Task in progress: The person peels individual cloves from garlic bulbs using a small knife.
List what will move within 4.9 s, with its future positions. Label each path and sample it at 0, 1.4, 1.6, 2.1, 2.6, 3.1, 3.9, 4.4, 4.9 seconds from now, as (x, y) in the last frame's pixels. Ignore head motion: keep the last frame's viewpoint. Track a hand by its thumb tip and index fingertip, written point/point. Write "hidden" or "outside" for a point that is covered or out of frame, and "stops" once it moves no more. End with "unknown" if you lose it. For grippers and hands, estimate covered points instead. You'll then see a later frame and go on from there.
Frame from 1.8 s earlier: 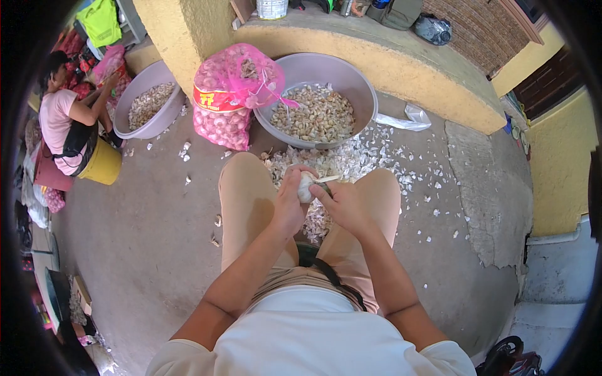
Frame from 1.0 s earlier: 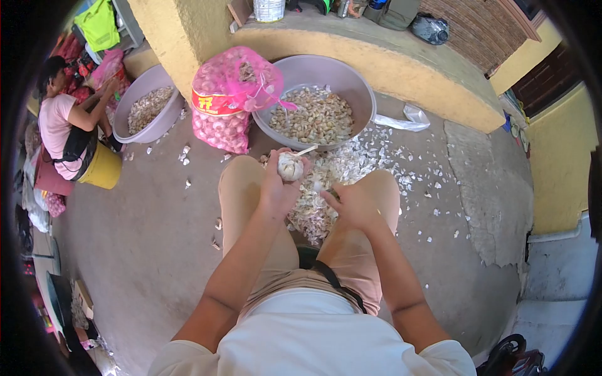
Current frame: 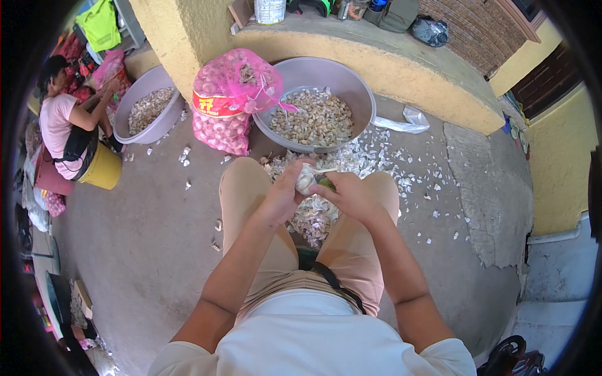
white garlic bulb with stem: (306, 180) (302, 176) (292, 164) (296, 167) (296, 171) (299, 172) (301, 176) stops
small yellow-green knife: (326, 183) (316, 201) (325, 207) (322, 176) (319, 182) (319, 180) (341, 172) (325, 190) (321, 188)
left hand: (296, 163)/(312, 164) (289, 159)/(307, 165) (278, 149)/(299, 153) (275, 154)/(295, 154) (278, 160)/(295, 154) (282, 162)/(295, 154) (291, 168)/(299, 157) (294, 175)/(299, 159) (302, 184)/(301, 162)
right hand: (312, 189)/(325, 188) (305, 204)/(318, 203) (310, 206)/(324, 207) (323, 181)/(323, 166) (316, 188)/(314, 167) (315, 186)/(314, 167) (334, 179)/(337, 164) (318, 196)/(318, 167) (317, 194)/(316, 175)

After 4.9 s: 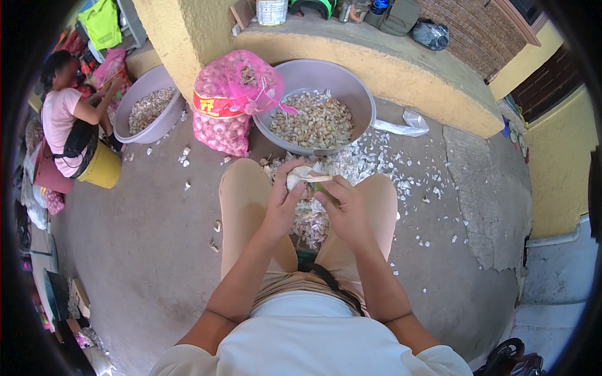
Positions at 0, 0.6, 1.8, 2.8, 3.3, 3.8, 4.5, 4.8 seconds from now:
white garlic bulb with stem: (300, 180) (303, 181) (299, 184) (302, 186) (304, 188) stops
small yellow-green knife: (321, 189) (329, 196) (324, 203) (325, 200) (327, 199) (325, 202) (328, 198) (326, 205)
left hand: (302, 185)/(301, 163) (299, 187)/(299, 164) (299, 194)/(291, 167) (296, 192)/(293, 173) (300, 193)/(295, 173) (299, 192)/(297, 174) (308, 206)/(297, 181) (301, 202)/(292, 177)
right hand: (317, 195)/(316, 176) (322, 205)/(321, 176) (318, 210)/(319, 179) (317, 209)/(319, 179) (319, 208)/(320, 179) (318, 210)/(321, 179) (319, 210)/(320, 179) (317, 216)/(318, 183)

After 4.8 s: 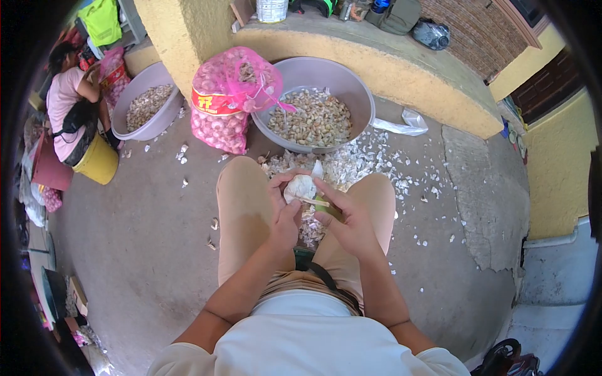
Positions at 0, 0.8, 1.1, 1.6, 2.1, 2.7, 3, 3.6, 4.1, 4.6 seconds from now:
white garlic bulb with stem: (300, 190) (298, 190) (298, 189) (301, 189) (300, 187) (297, 190) (300, 193) (299, 198) (305, 199) (309, 199)
small yellow-green knife: (325, 204) (321, 199) (320, 200) (323, 200) (322, 196) (339, 186) (340, 188) (321, 206) (319, 202) (338, 215)
left hand: (300, 201)/(291, 175) (297, 200)/(290, 176) (299, 202)/(289, 176) (302, 202)/(293, 177) (300, 198)/(293, 173) (282, 184)/(286, 170) (287, 180)/(295, 173) (288, 180)/(300, 182) (293, 181)/(304, 180) (290, 184)/(298, 181)
right hand: (316, 216)/(317, 182) (313, 214)/(313, 185) (312, 212)/(316, 189) (313, 214)/(319, 189) (315, 209)/(317, 188) (333, 192)/(339, 173) (334, 197)/(340, 170) (314, 216)/(312, 189) (317, 205)/(310, 196) (343, 188)/(322, 194)

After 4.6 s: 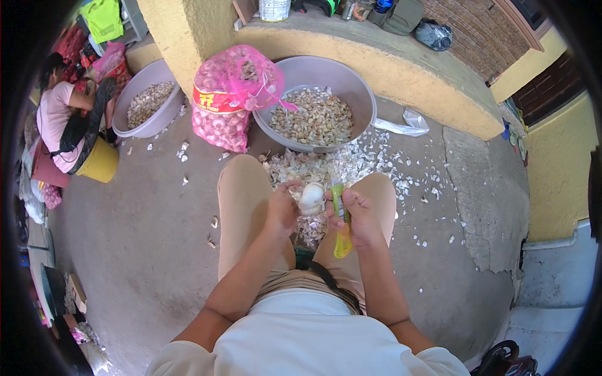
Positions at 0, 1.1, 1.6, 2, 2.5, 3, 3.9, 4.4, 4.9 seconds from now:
small yellow-green knife: (340, 216) (347, 217) (348, 219) (333, 211) (333, 210) (328, 207) (328, 201) (321, 204) (333, 199)
left hand: (292, 183)/(300, 181) (316, 202)/(320, 188) (307, 198)/(306, 176) (317, 212)/(301, 180) (319, 218)/(302, 183) (315, 200)/(312, 185) (309, 177)/(326, 185) (307, 172)/(325, 180) (311, 174)/(329, 180)
right hand: (346, 189)/(325, 195) (350, 191)/(331, 197) (350, 193)/(340, 189) (320, 212)/(328, 216) (318, 212)/(328, 216) (315, 209)/(324, 213) (316, 205)/(329, 202) (314, 210)/(333, 207) (319, 203)/(333, 200)

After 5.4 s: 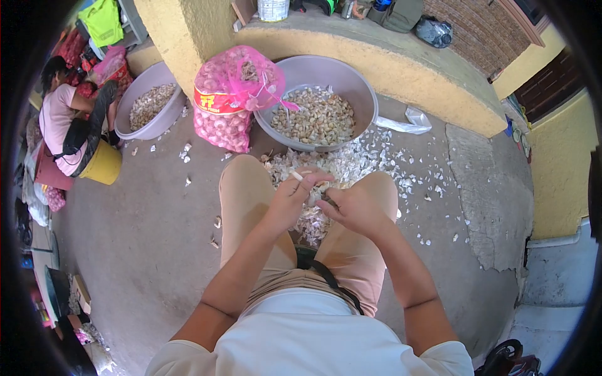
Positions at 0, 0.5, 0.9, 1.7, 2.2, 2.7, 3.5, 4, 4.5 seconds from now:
white garlic bulb with stem: (316, 191) (311, 184) (315, 185) (315, 183) (316, 185) (317, 186) (310, 181) (310, 184) (301, 177)
left hand: (313, 175)/(329, 180) (299, 164)/(319, 170) (310, 171)/(327, 175) (308, 172)/(327, 172) (314, 176)/(329, 177) (315, 176)/(330, 177) (297, 160)/(317, 166) (298, 166)/(318, 168) (280, 158)/(304, 157)
right hand: (318, 204)/(334, 202) (321, 203)/(329, 197) (317, 202)/(329, 192) (315, 196)/(333, 192) (317, 201)/(334, 199) (319, 199)/(335, 200) (320, 201)/(328, 192) (312, 208)/(316, 197) (317, 199)/(323, 185)

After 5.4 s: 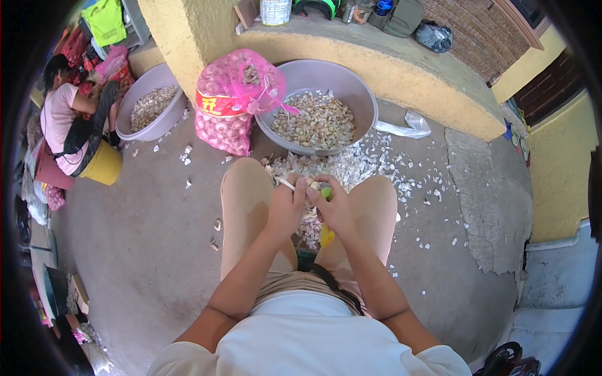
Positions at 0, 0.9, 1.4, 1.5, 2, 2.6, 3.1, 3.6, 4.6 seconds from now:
white garlic bulb with stem: (309, 188) (310, 198) (314, 200) (314, 196) (311, 195) (314, 196) (308, 191) (307, 195) (305, 197)
small yellow-green knife: (326, 202) (332, 210) (332, 217) (333, 212) (325, 215) (331, 213) (331, 216) (330, 209) (328, 217)
left hand: (303, 181)/(305, 183) (310, 202)/(311, 189) (311, 194)/(311, 189) (312, 184)/(310, 182) (307, 183)/(310, 185) (308, 181)/(318, 182) (292, 172)/(306, 179) (308, 187)/(310, 187) (305, 189)/(304, 190)
right hand: (308, 191)/(314, 184) (314, 209)/(310, 194) (314, 204)/(313, 192) (315, 198)/(317, 188) (305, 201)/(310, 184) (310, 199)/(310, 184) (319, 187)/(311, 175) (312, 198)/(318, 178) (348, 175)/(334, 181)

